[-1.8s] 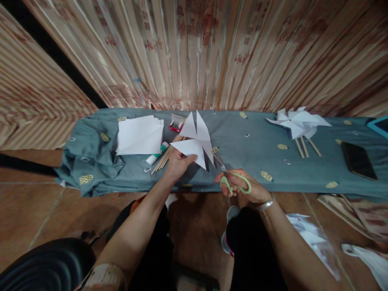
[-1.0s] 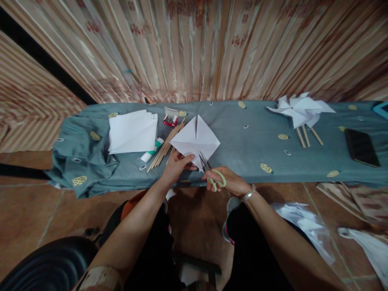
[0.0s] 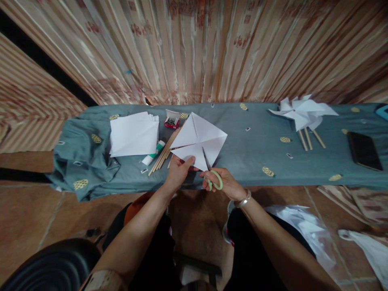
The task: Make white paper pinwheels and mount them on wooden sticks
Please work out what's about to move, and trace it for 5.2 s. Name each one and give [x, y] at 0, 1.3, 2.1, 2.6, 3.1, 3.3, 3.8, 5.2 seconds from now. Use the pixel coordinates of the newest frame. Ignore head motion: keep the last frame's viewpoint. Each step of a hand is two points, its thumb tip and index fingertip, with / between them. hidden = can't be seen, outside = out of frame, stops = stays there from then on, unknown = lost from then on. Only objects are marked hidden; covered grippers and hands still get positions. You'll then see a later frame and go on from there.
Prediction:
white paper square with diagonal slits: [199, 142] [199, 143] [198, 142] [197, 142] [189, 140] [202, 153] [222, 156] [197, 138]
scissors with light green handles: [210, 171] [210, 172] [209, 173] [209, 173] [241, 172] [259, 157] [251, 159] [216, 185]
left hand: [197, 157]/[194, 155] [197, 158]/[194, 156] [198, 158]/[193, 155] [196, 157]/[193, 154] [188, 155]/[185, 148] [195, 164]/[194, 158] [196, 152]/[207, 156] [199, 155]/[195, 148]
right hand: [203, 173]/[204, 182] [201, 177]/[205, 184] [199, 178]/[203, 182] [200, 178]/[202, 182] [238, 174]/[230, 176] [249, 160]/[243, 157] [236, 163]/[235, 161] [207, 192]/[206, 193]

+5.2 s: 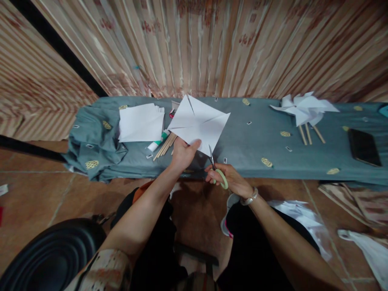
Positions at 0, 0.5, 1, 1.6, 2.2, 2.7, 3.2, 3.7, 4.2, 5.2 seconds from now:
white paper square with diagonal slits: [199, 124] [201, 126] [202, 126] [199, 127] [199, 126] [198, 125] [198, 125] [198, 124] [199, 124] [208, 134]
left hand: [201, 141]/[197, 134] [203, 143]/[199, 137] [202, 143]/[199, 138] [201, 142]/[198, 137] [200, 142]/[198, 138] [199, 142]/[197, 136] [199, 141]/[196, 136] [199, 141]/[195, 135] [199, 141]/[196, 135] [207, 149]/[204, 146]

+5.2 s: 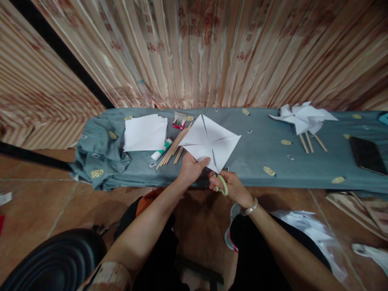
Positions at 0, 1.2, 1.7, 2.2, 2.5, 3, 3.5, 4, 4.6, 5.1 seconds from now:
white paper square with diagonal slits: [210, 143] [208, 143] [209, 144] [208, 144] [207, 143] [199, 140] [208, 143] [217, 145] [216, 145] [212, 148]
scissors with light green handles: [218, 175] [217, 173] [217, 174] [217, 172] [217, 172] [220, 178] [249, 156] [243, 144] [242, 144] [242, 147]
left hand: [210, 158]/[206, 155] [209, 158]/[205, 151] [209, 159]/[206, 154] [209, 159]/[206, 153] [209, 159]/[205, 152] [202, 152]/[197, 145] [210, 154]/[208, 150] [215, 154]/[210, 163] [222, 162]/[217, 170] [230, 166]/[236, 155]
right hand: [208, 179]/[209, 182] [207, 179]/[208, 179] [207, 178]/[209, 180] [207, 177]/[209, 181] [207, 177]/[209, 181] [217, 185]/[221, 185] [244, 160]/[252, 153] [241, 148]/[250, 146] [242, 148]/[248, 146] [241, 151]/[246, 149]

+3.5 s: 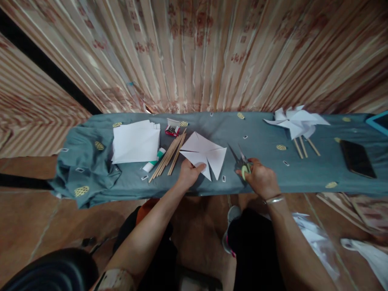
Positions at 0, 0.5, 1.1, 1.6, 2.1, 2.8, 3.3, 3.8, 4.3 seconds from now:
white paper square with diagonal slits: [204, 154] [214, 156] [213, 156] stops
scissors with light green handles: [246, 164] [240, 152] [238, 152] [239, 155] [238, 154] [238, 159] [240, 160] stops
green and white glue stick: [156, 158] [156, 158] [156, 158] [156, 158] [156, 158] [154, 159] [153, 159] [218, 167] [227, 158]
white glue stick cap: [147, 167] [147, 167] [147, 167] [147, 167] [147, 167] [145, 167] [143, 169] [205, 173] [192, 166]
left hand: [206, 165]/[204, 160] [211, 165]/[207, 174] [219, 176]/[214, 183] [227, 177]/[233, 166] [233, 177]/[242, 161] [149, 167]/[147, 163] [152, 166]/[150, 164] [216, 179]/[212, 174] [201, 168]/[200, 164]
right hand: [241, 169]/[249, 161] [238, 156]/[246, 153] [238, 156]/[245, 153] [238, 159]/[243, 156] [239, 160]/[245, 155] [243, 161]/[245, 158] [248, 157]/[248, 154] [219, 173]/[214, 171] [231, 153]/[225, 156]

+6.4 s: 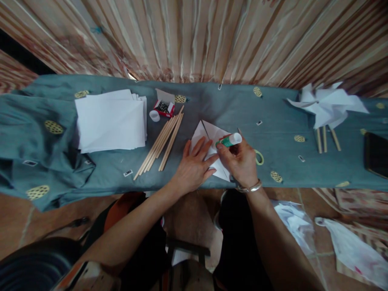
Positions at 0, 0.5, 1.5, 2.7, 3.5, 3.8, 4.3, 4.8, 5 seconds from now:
green and white glue stick: [229, 141] [227, 141] [222, 145] [226, 147] [231, 147] [232, 145] [229, 145] [226, 147] [240, 145]
right hand: [218, 145]/[222, 142] [216, 145]/[219, 142] [212, 150]/[215, 145] [216, 154]/[219, 148] [220, 152]/[222, 147] [221, 150]/[224, 146] [219, 149]/[222, 144] [215, 153]/[218, 148] [234, 145]/[229, 145]

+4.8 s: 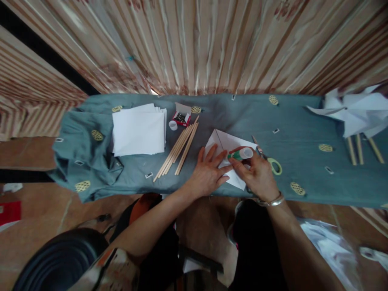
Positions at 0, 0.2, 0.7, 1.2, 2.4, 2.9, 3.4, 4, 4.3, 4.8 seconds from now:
green and white glue stick: [241, 154] [255, 152] [266, 155] [278, 155] [254, 165] [252, 165] [246, 167] [231, 168] [225, 169] [167, 142]
white glue stick cap: [173, 125] [173, 125] [173, 125] [168, 124] [224, 165] [224, 166] [223, 165] [213, 169] [206, 171] [157, 150]
left hand: [227, 179]/[234, 166] [227, 180]/[233, 168] [169, 132]/[164, 120] [170, 126]/[166, 122] [231, 176]/[227, 162] [230, 176]/[227, 163] [229, 175]/[227, 163] [219, 174]/[221, 167] [213, 175]/[214, 168] [162, 150]/[159, 147]
right hand: [229, 160]/[233, 154] [249, 153]/[244, 152] [267, 152]/[257, 153] [283, 152]/[270, 151] [259, 168]/[252, 160] [256, 169]/[250, 162] [249, 172]/[242, 166] [231, 170]/[227, 168] [223, 171]/[219, 170] [240, 170]/[234, 162]

